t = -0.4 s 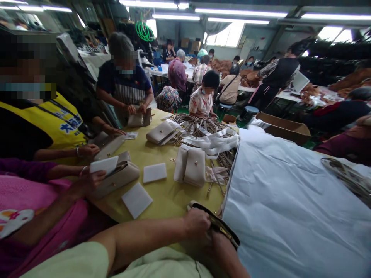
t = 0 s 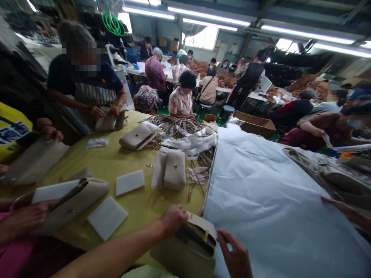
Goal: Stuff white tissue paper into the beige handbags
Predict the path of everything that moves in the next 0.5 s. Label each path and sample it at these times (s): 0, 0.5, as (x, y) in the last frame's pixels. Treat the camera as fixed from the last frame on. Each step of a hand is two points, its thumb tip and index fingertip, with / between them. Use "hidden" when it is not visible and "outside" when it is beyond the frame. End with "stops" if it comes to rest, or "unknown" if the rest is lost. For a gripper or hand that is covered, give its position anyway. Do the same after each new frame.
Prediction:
beige handbag with gold clasp: (187, 246) (180, 235)
left hand: (183, 222)/(182, 222) (173, 215)/(174, 220)
right hand: (217, 238)/(214, 235) (252, 224)/(249, 223)

